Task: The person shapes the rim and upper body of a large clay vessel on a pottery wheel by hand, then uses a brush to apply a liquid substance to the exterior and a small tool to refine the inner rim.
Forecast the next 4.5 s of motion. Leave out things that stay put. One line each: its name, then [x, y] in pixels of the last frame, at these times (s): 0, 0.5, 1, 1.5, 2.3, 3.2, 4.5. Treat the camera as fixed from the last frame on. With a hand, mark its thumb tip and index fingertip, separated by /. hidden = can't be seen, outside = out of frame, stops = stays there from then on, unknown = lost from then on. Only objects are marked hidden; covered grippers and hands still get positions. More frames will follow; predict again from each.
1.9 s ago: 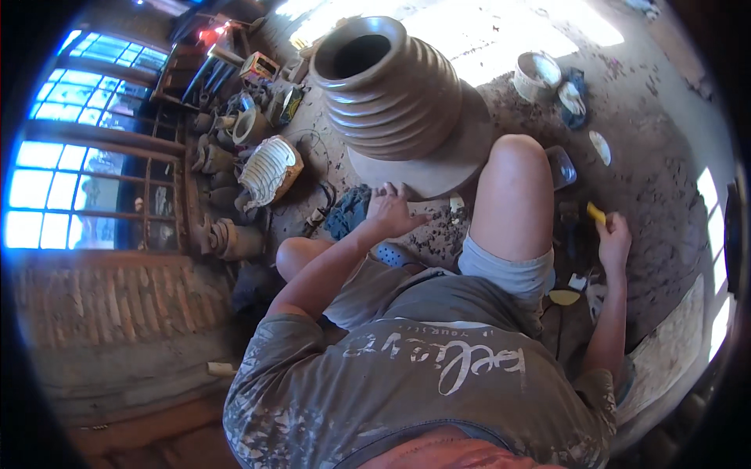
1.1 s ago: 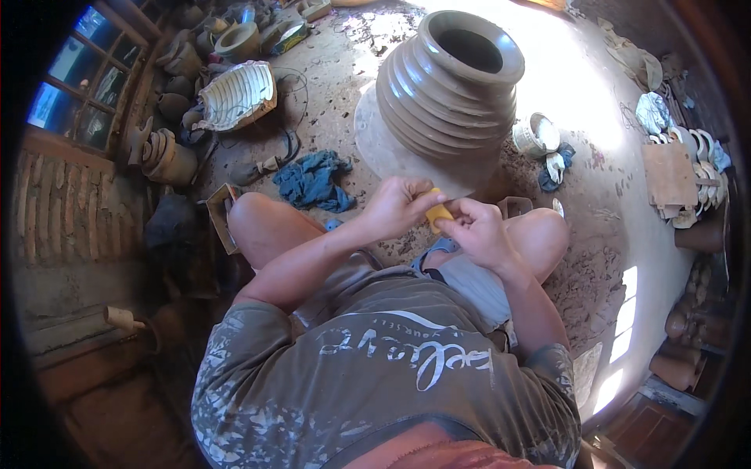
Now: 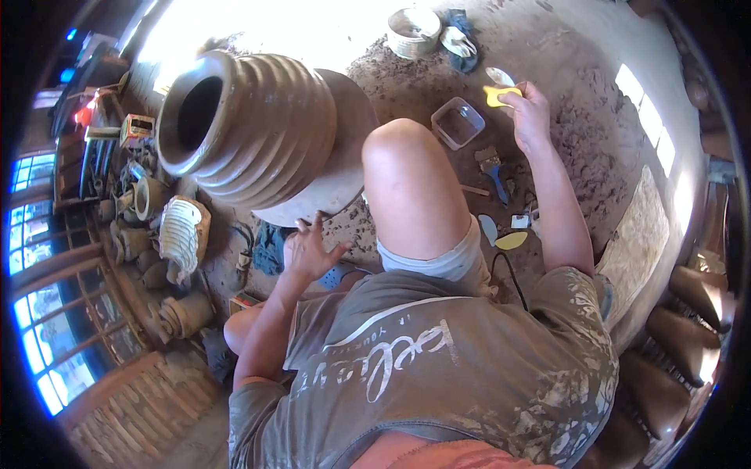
yellow plastic shaping rib: [501, 96] [462, 124] [456, 105] [447, 80] [285, 33] [306, 48] [276, 38]
large ribbed clay vessel: [249, 129] [249, 129] [249, 129] [252, 131] [274, 101] [283, 102] [288, 95]
round pottery wheel: [305, 149] [305, 149] [305, 149] [313, 153] [320, 136] [325, 135] [330, 134]
left hand: [345, 245]/[316, 215] [341, 246]/[317, 220] [348, 247]/[324, 222] [243, 205]/[257, 201] [326, 204]/[331, 204] [295, 205]/[303, 202] [263, 198]/[278, 184]
right hand: [500, 91]/[500, 83] [468, 122]/[468, 121] [463, 121]/[463, 124] [451, 84]/[448, 81] [281, 43]/[275, 24] [300, 61]/[293, 36] [279, 43]/[258, 34]

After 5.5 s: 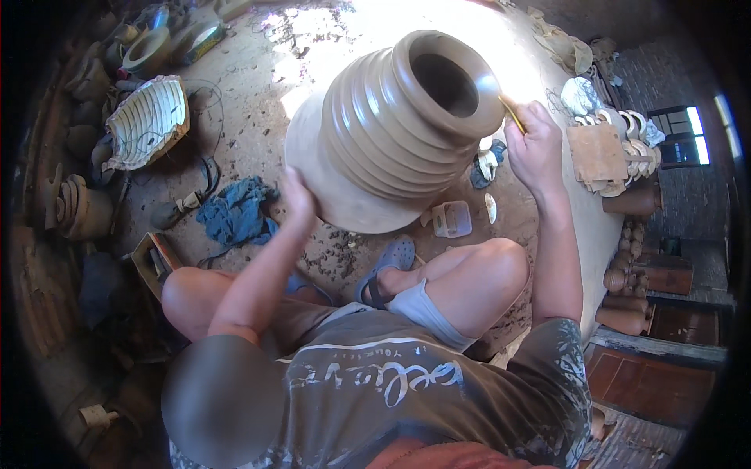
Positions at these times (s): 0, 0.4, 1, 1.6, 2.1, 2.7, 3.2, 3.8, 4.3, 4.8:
yellow plastic shaping rib: [513, 115] [512, 119] [507, 123] [505, 127] [503, 126] [504, 123] [507, 127] [505, 133] [497, 126] [500, 122]
large ribbed clay vessel: [407, 116] [405, 116] [400, 111] [396, 113] [395, 112] [396, 113] [398, 107] [395, 109] [389, 105] [393, 112]
left hand: [288, 167]/[297, 171] [294, 172]/[296, 177] [316, 198]/[304, 205] [357, 224]/[355, 235] [354, 228]/[359, 238] [281, 166]/[300, 169] [271, 159]/[292, 160] [316, 196]/[316, 198] [322, 209]/[316, 205] [342, 214]/[340, 220]
right hand: [513, 119]/[505, 96] [510, 125]/[502, 102] [505, 126]/[499, 102] [501, 128]/[498, 108] [500, 127]/[496, 107] [503, 127]/[497, 106] [501, 127]/[502, 107] [497, 130]/[497, 109] [491, 121]/[492, 100] [496, 126]/[495, 106]

